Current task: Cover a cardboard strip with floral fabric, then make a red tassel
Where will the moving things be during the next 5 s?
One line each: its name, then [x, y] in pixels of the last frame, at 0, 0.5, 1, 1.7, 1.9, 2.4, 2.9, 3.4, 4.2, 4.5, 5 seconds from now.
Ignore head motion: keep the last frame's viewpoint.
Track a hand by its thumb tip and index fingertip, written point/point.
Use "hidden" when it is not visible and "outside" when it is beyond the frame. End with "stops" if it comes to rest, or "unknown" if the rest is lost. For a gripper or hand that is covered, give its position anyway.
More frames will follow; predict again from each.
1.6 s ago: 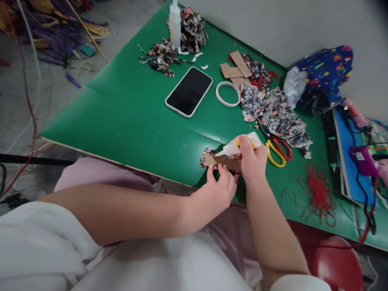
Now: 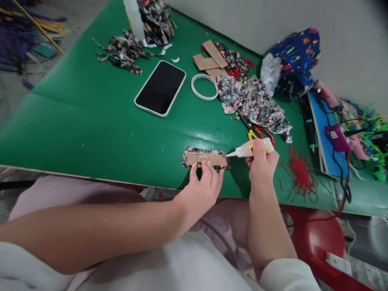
small white glue bottle with yellow label: [252, 148] [247, 147] [235, 146] [206, 143] [207, 144] [206, 145] [206, 147] [207, 146] [216, 145] [217, 145] [226, 149]
right hand: [256, 139]/[246, 146] [249, 139]/[240, 148] [233, 138]/[228, 145] [194, 139]/[200, 143] [193, 141]/[200, 144] [192, 143]/[199, 145] [191, 147]/[197, 147] [190, 148]/[197, 147] [201, 142]/[207, 146] [203, 142]/[208, 147] [210, 144]/[215, 150]

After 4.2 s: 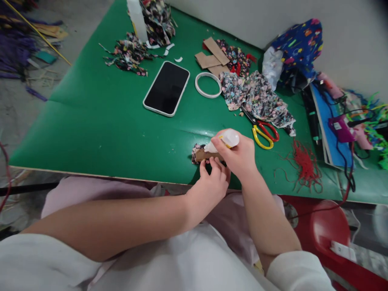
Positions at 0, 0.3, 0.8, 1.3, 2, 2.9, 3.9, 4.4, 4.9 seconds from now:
small white glue bottle with yellow label: [224, 141] [225, 141] [234, 145] [236, 143] [228, 142] [236, 144] [257, 145] stops
right hand: [210, 139]/[215, 142] [212, 139]/[216, 143] [219, 140]/[222, 146] [222, 138]/[225, 144] [216, 138]/[219, 143] [227, 140]/[228, 145] [247, 139]/[247, 146] [246, 138]/[246, 145] [244, 139]/[244, 145]

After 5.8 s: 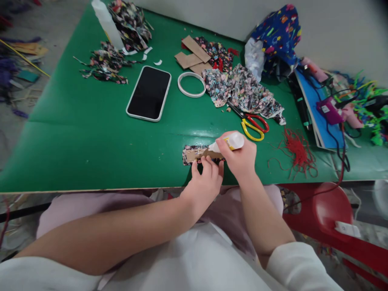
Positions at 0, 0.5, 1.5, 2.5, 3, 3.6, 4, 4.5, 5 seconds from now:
small white glue bottle with yellow label: [229, 142] [240, 142] [234, 140] [235, 139] [264, 97] [238, 118] [235, 119] stops
right hand: [216, 139]/[220, 143] [227, 137]/[230, 143] [223, 136]/[227, 142] [221, 137]/[226, 139] [264, 103]/[254, 98] [227, 127]/[236, 114] [252, 123]/[259, 116] [226, 143]/[219, 143] [227, 148]/[219, 146]

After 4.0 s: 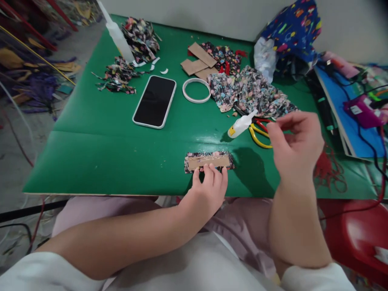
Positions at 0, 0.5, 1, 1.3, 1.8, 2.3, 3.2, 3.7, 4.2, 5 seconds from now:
right hand: [259, 131]/[268, 123] [232, 151]/[223, 150] [232, 155]/[224, 154] [227, 157]/[224, 156] [228, 156]/[226, 158] [229, 159]/[224, 159] [233, 163]/[226, 162] [229, 163]/[216, 155] [220, 159]/[211, 151] [222, 165]/[213, 160]

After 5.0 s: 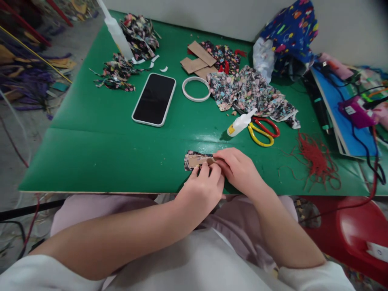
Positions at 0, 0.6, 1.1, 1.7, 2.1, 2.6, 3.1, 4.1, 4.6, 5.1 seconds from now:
left hand: [222, 192]/[219, 170] [202, 164]/[205, 160] [188, 151]/[189, 153] [184, 156]/[187, 157] [184, 151]/[192, 145] [185, 153]/[188, 154] [187, 161]/[189, 159] [204, 172]/[202, 155] [202, 170]/[199, 157] [202, 170]/[198, 156]
right hand: [221, 163]/[212, 158] [220, 169]/[212, 164] [219, 168]/[210, 156] [217, 167]/[208, 154] [217, 167]/[207, 156] [216, 167]/[206, 155] [215, 166]/[207, 158] [214, 167]/[208, 160] [215, 165]/[202, 155] [213, 164]/[202, 158]

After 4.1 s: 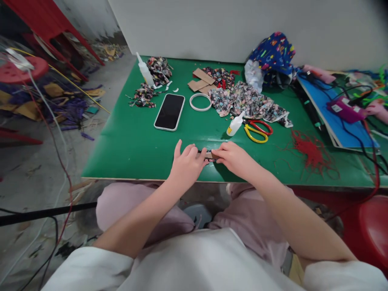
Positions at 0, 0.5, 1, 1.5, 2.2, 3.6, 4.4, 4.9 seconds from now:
left hand: [209, 163]/[206, 150] [207, 161]/[205, 152] [207, 161]/[203, 151] [206, 161]/[203, 153] [207, 161]/[207, 151] [208, 161]/[205, 151] [208, 163]/[206, 152] [207, 149]/[203, 147]
right hand: [217, 160]/[212, 155] [218, 158]/[207, 151] [216, 158]/[207, 154] [218, 159]/[209, 146] [216, 159]/[213, 156] [221, 161]/[222, 155] [220, 162]/[217, 153] [223, 148]/[223, 149]

